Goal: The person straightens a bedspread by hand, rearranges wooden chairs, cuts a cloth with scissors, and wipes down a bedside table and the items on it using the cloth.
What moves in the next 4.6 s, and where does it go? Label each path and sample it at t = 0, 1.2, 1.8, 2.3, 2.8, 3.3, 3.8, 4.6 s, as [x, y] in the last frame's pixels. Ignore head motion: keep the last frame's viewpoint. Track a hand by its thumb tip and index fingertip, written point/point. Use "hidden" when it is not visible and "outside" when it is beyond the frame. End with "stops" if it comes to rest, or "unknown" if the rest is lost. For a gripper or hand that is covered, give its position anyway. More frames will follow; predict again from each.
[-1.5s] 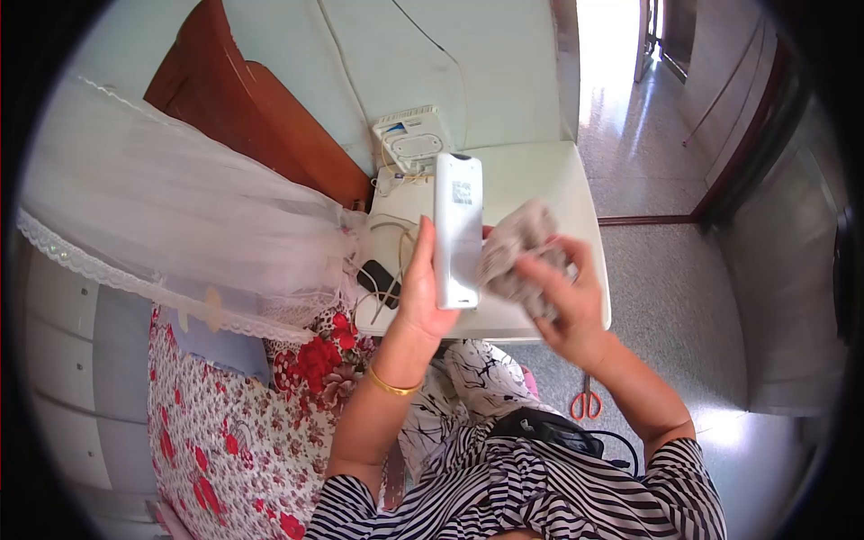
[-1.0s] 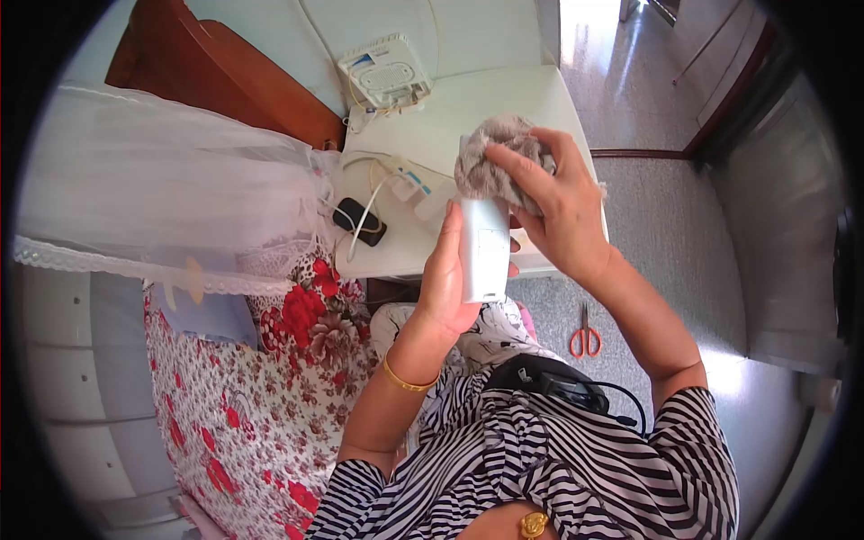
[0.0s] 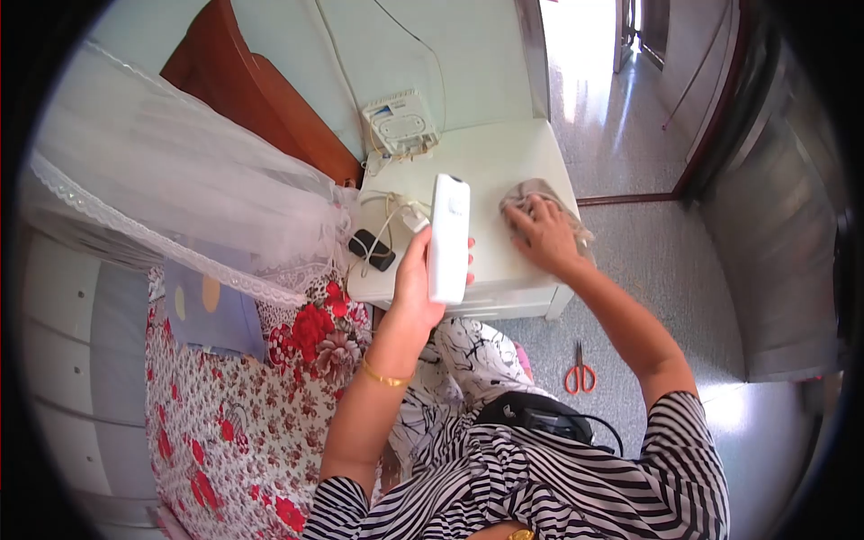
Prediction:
white remote control: [450, 239] [499, 128] [489, 129] stops
grey-brown cloth: [540, 213] [536, 193] [535, 211] [516, 231] [520, 231] [526, 229] [529, 225] [521, 223]
black phone: [371, 250] [371, 250] [371, 250] [371, 250] [373, 248] [334, 328] [441, 135] [475, 152]
left hand: [429, 225]/[462, 222] [488, 132]/[494, 125] [332, 240]/[326, 217] [390, 267]/[371, 266] [388, 254]/[374, 256] [310, 342]/[331, 323] [426, 137]/[429, 133] [457, 150]/[460, 136]
right hand: [524, 232]/[511, 208] [525, 213]/[520, 185] [520, 222]/[514, 199] [508, 249]/[496, 222] stops

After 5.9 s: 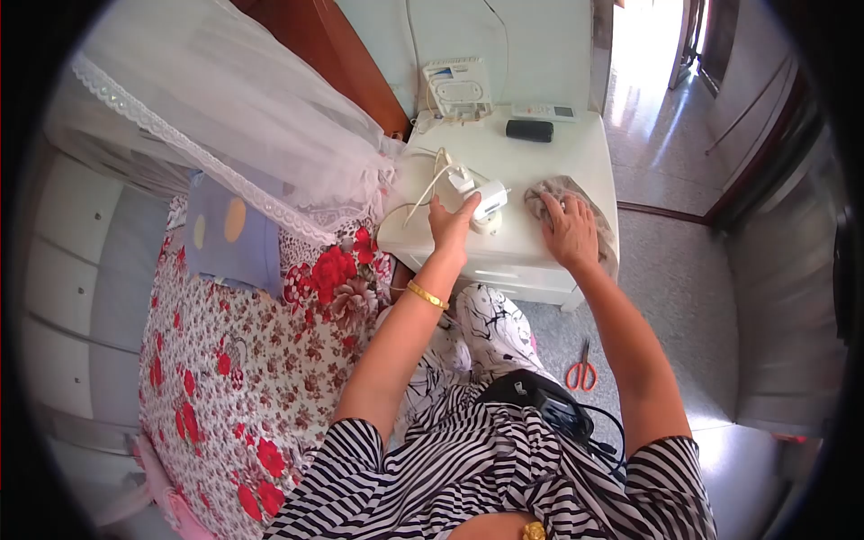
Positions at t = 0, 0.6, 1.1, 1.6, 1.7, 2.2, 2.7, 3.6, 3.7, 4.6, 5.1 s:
grey-brown cloth: [570, 211] [570, 209] [566, 205] [563, 204] [562, 204] [559, 204] [556, 202] [559, 205] [556, 203] [549, 203] [447, 181]
white power strip with chargers: [473, 196] [473, 196] [462, 170] [455, 131] [458, 133] [449, 135] [452, 134] [446, 139] [447, 136] [442, 131] [442, 131]
white and beige charging cables: [419, 200] [417, 184] [412, 165] [421, 150] [428, 154] [392, 171] stops
left hand: [481, 197]/[438, 196] [475, 191]/[440, 136] [463, 165]/[427, 125] [452, 119]/[411, 112] [456, 122]/[418, 113] [442, 172]/[419, 160] [433, 168]/[414, 142] [434, 167]/[424, 148] [433, 162]/[424, 140] [424, 229]/[410, 208] [401, 208]/[386, 192]

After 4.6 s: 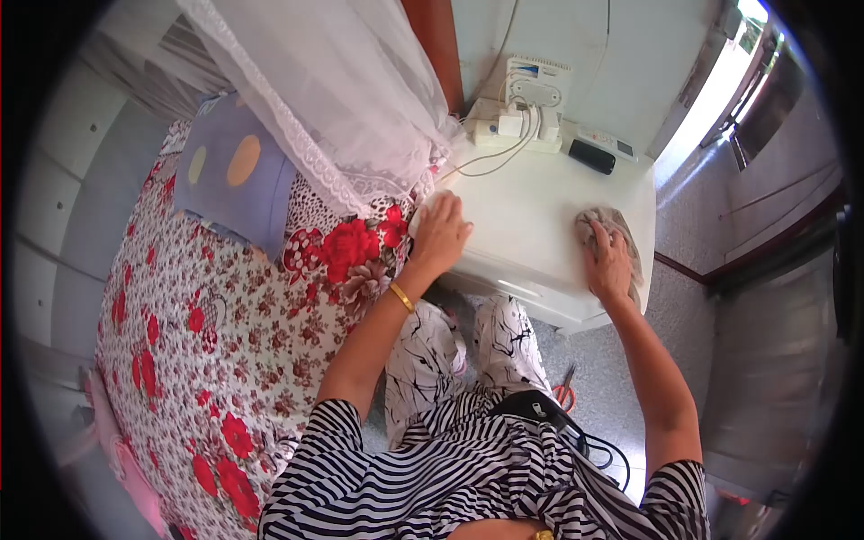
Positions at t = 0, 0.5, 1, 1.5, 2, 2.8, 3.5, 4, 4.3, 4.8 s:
grey-brown cloth: [607, 240] [513, 185] [482, 181] [572, 239] [599, 248] stops
white mosquito net: [337, 94] [337, 94] [337, 94] [314, 89] [289, 100] [350, 97] [299, 95] [292, 83] [306, 83] [317, 83]
red floral bedspread: [216, 351] [216, 351] [216, 351] [216, 351] [216, 351] [216, 351] [191, 325] [192, 311] [188, 315] [202, 318]
left hand: [469, 227]/[458, 200] [446, 195]/[432, 174] [430, 199]/[431, 179] [379, 166]/[359, 164] [339, 153]/[346, 159] [438, 170]/[414, 145] [351, 144]/[352, 123] [379, 153]/[376, 128] [364, 162]/[374, 127] [407, 151]/[400, 113]
right hand: [589, 252]/[597, 221] [486, 192]/[488, 169] [453, 187]/[452, 166] [554, 251]/[557, 227] [419, 201]/[421, 165] [473, 123]/[467, 116] [406, 188]/[405, 183] [417, 157]/[420, 152] [437, 107]/[441, 105] [399, 227]/[392, 199]

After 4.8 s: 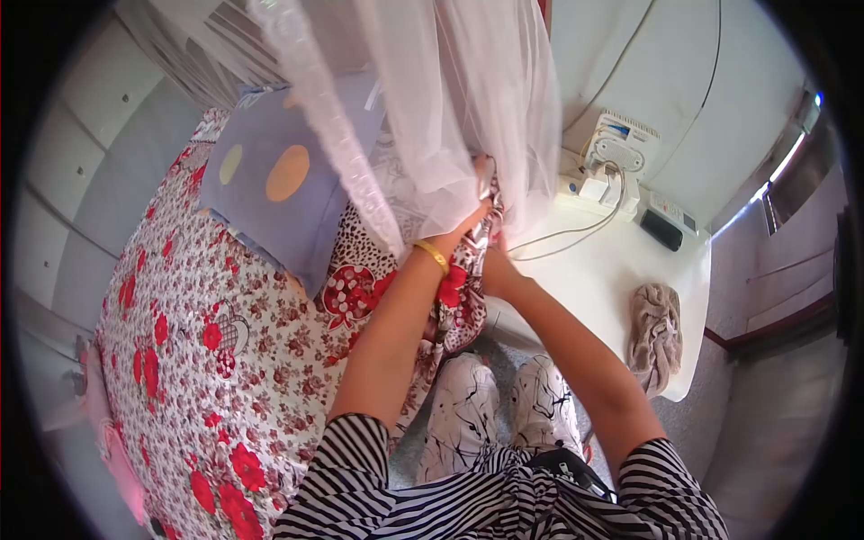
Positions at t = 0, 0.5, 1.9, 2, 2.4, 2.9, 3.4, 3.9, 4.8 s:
grey-brown cloth: [655, 335] [655, 335] [655, 335] [655, 335] [655, 335] [655, 335] [655, 335] [653, 324] [635, 323]
white and beige charging cables: [551, 243] [555, 247] [561, 119] [567, 88] [565, 126] [602, 78] [533, 251] [560, 251] [560, 251]
white mosquito net: [432, 115] [453, 128] stops
red floral bedspread: [229, 364] [228, 365] [223, 404] stops
left hand: [483, 198]/[482, 154] [490, 233]/[475, 196] [498, 277]/[509, 241] [522, 310]/[555, 258] [514, 226]/[518, 213] [549, 141]/[552, 151] [439, 192]/[448, 176] [440, 245]/[452, 211] [514, 263]/[519, 226]
right hand: [461, 279]/[455, 246] [532, 266]/[538, 255] [622, 124]/[612, 134] [662, 107]/[645, 114] [707, 179]/[699, 201] [694, 162]/[683, 165] [603, 269]/[598, 263] [637, 349]/[649, 313] [625, 342]/[628, 316]

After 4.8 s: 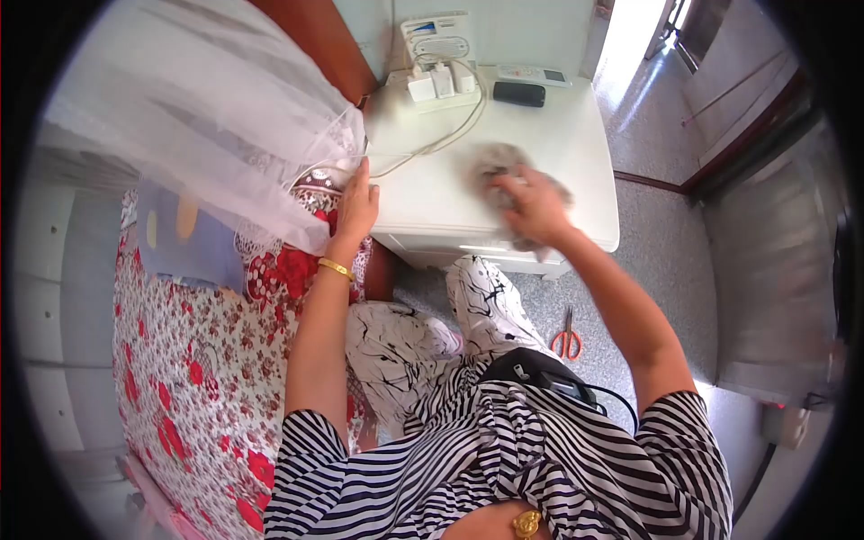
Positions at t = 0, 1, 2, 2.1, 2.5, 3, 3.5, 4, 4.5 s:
grey-brown cloth: [513, 189] [367, 212] [591, 207] [594, 195] [597, 190] [607, 223] [603, 201] [605, 213] [594, 142]
left hand: [376, 189]/[364, 157] [366, 320]/[366, 308] [433, 193]/[431, 167] [433, 195]/[431, 170] [434, 194]/[428, 168] [433, 194]/[428, 169] [434, 197]/[428, 170] [450, 192]/[442, 164] [451, 192]/[443, 163]
right hand: [509, 210]/[497, 185] [377, 244]/[357, 246] [596, 188]/[601, 163] [593, 171]/[601, 150] [598, 176]/[615, 152] [604, 217]/[622, 187] [603, 190]/[623, 168] [603, 203]/[620, 176] [591, 119]/[613, 107]

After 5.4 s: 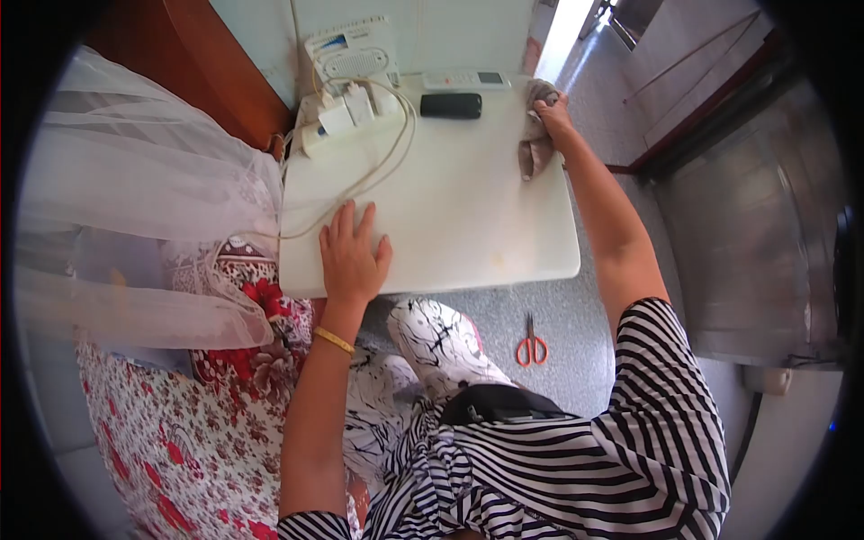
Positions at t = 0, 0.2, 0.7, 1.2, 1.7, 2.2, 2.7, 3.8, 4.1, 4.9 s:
grey-brown cloth: [539, 124] [544, 148] [566, 237] [517, 258] [354, 299] [438, 296] [455, 288] [439, 294] [525, 309] [546, 212]
left hand: [381, 241]/[370, 205] [382, 238]/[371, 206] [380, 237]/[369, 208] [350, 270]/[346, 246] [304, 299]/[298, 262] [312, 308]/[299, 264] [329, 307]/[300, 261] [329, 306]/[300, 259] [328, 306]/[299, 260] [393, 252]/[387, 225]
right hand: [534, 103]/[555, 92] [541, 127]/[562, 112] [565, 230]/[582, 196] [530, 290]/[497, 293] [341, 312]/[319, 302] [455, 305]/[430, 296] [458, 297]/[430, 293] [452, 309]/[430, 291] [538, 318]/[517, 298] [522, 211]/[525, 175]

